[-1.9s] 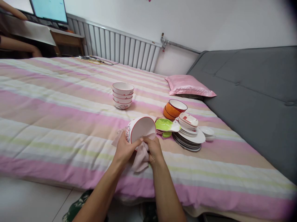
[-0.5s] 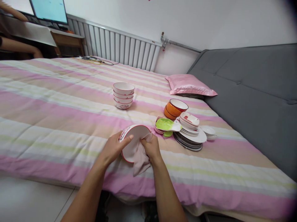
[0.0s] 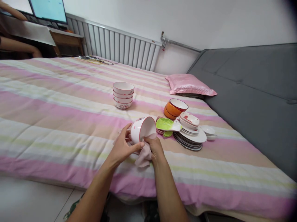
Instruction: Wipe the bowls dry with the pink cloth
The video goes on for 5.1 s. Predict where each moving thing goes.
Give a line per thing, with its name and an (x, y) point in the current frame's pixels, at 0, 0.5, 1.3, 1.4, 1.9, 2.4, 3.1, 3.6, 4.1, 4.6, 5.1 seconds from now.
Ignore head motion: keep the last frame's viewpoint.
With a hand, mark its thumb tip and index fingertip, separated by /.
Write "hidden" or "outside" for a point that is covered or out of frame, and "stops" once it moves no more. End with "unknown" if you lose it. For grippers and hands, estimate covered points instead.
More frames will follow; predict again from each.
white bowl with red rim: (143, 131) (145, 131) (140, 134) (139, 135) (140, 134) (142, 133) (140, 134) (138, 135) (133, 134) (129, 131) (131, 131)
pink cloth: (144, 154) (145, 155) (142, 156) (142, 156) (144, 156) (143, 157) (142, 157) (142, 154) (143, 151) (146, 142) (140, 146)
left hand: (144, 143)/(132, 124) (149, 144)/(139, 130) (140, 140)/(134, 132) (139, 138)/(134, 132) (138, 136)/(135, 132) (147, 146)/(136, 129) (143, 142)/(136, 129) (138, 137)/(133, 133) (128, 132)/(128, 136) (125, 130)/(122, 136) (129, 131)/(124, 134)
right hand: (143, 137)/(144, 134) (144, 137)/(145, 133) (142, 139)/(142, 134) (141, 140)/(142, 133) (141, 140)/(142, 134) (143, 138)/(144, 134) (143, 139)/(143, 134) (143, 138)/(144, 132) (149, 130)/(146, 132) (156, 127)/(150, 129) (123, 156)/(123, 150)

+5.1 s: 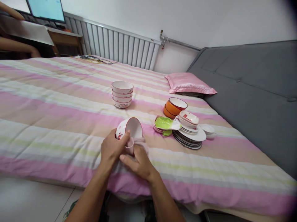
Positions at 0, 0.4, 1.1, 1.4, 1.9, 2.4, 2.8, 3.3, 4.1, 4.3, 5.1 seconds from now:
white bowl with red rim: (129, 131) (129, 132) (133, 128) (135, 130) (134, 130) (137, 130) (135, 131) (136, 129) (135, 130) stops
pink cloth: (139, 145) (134, 146) (133, 152) (132, 152) (132, 152) (135, 149) (133, 151) (133, 151) (133, 151) (134, 148) (133, 147)
left hand: (128, 131)/(123, 133) (129, 131)/(125, 134) (131, 132)/(129, 132) (134, 133)/(129, 128) (130, 130)/(129, 129) (130, 129)/(128, 125) (129, 128)/(128, 125) (132, 129)/(132, 127) (131, 129)/(132, 128) (131, 129)/(133, 127) (136, 133)/(130, 129)
right hand: (122, 155)/(121, 149) (124, 157)/(124, 145) (130, 143)/(128, 143) (129, 141)/(128, 142) (129, 146)/(129, 140) (130, 140)/(130, 141) (130, 146)/(130, 140) (130, 143)/(131, 143) (130, 145)/(131, 145) (129, 141)/(131, 141) (129, 148)/(128, 138)

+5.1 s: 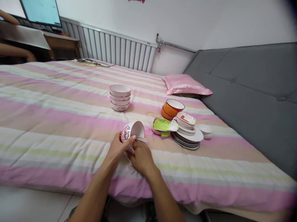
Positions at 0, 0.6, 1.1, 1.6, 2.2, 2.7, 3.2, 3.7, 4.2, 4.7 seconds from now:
white bowl with red rim: (133, 134) (129, 135) (123, 135) (127, 136) (125, 141) (127, 143) (129, 137) (128, 132) (133, 137) (128, 145)
pink cloth: (132, 150) (132, 144) (140, 144) (142, 131) (126, 136) (135, 136) (134, 142) (131, 140) (142, 144) (139, 142)
left hand: (135, 136)/(129, 132) (129, 137)/(125, 133) (119, 132)/(118, 135) (128, 143)/(124, 130) (126, 151)/(129, 133) (127, 155)/(129, 134) (124, 145)/(124, 128) (123, 138)/(118, 126) (131, 138)/(128, 126) (124, 145)/(128, 135)
right hand: (128, 151)/(127, 141) (128, 154)/(134, 134) (136, 147)/(149, 126) (142, 136)/(149, 115) (134, 144)/(119, 134) (133, 135)/(128, 130) (139, 130)/(136, 126) (129, 131)/(130, 128) (144, 131)/(142, 123) (139, 134)/(133, 125)

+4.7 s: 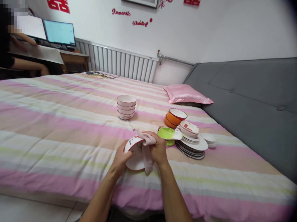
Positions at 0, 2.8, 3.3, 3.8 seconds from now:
white bowl with red rim: (137, 152) hidden (125, 138) (126, 139)
pink cloth: (148, 149) (139, 139) (127, 147) (126, 151)
right hand: (148, 142)/(142, 133) (138, 139)/(136, 135) (114, 163)/(111, 144) (119, 168)/(113, 158)

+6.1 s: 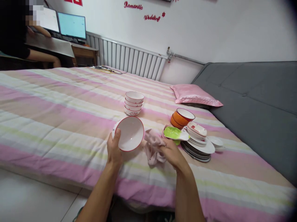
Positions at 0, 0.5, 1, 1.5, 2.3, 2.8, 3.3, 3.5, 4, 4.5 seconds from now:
white bowl with red rim: (129, 134) (144, 142) (142, 143) (142, 144) (143, 153) (143, 155) (143, 153) (142, 151) (139, 144) (135, 139)
pink cloth: (154, 147) (162, 136) (145, 137) (142, 140) (144, 139) (145, 142) (149, 144) (150, 144) (149, 146) (142, 148)
left hand: (118, 130)/(121, 126) (145, 141)/(138, 132) (148, 146)/(141, 142) (147, 150)/(143, 142) (145, 145)/(145, 136) (147, 147)/(147, 139) (145, 145)/(146, 141) (143, 143)/(144, 138) (135, 137)/(137, 134) (127, 136)/(129, 132)
right hand: (156, 145)/(152, 147) (167, 129)/(164, 124) (155, 135)/(147, 125) (151, 139)/(142, 132) (155, 148)/(149, 136) (154, 142)/(145, 134) (157, 141)/(148, 131) (156, 138)/(150, 129) (153, 134)/(150, 126) (147, 135)/(144, 132)

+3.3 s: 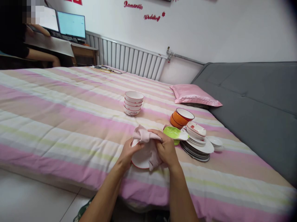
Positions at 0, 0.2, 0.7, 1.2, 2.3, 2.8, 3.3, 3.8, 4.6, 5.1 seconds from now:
white bowl with red rim: (142, 152) (142, 150) (139, 143) (135, 138) (139, 130) (136, 131) (125, 127) (121, 124) (123, 123) hidden
pink cloth: (148, 143) (150, 143) (148, 145) (142, 147) (143, 148) (144, 147) (147, 152) (143, 153) (141, 130) (140, 131)
left hand: (145, 144)/(145, 141) (142, 142)/(143, 138) (135, 137)/(137, 133) (127, 135)/(128, 132) unknown
right hand: (157, 141)/(147, 130) (156, 138)/(149, 129) (153, 133)/(150, 126) (146, 135)/(144, 132) (145, 138)/(142, 137) (148, 134)/(144, 133) (154, 138)/(152, 135) (152, 135)/(152, 132) (148, 120)/(150, 115) (148, 120)/(150, 112)

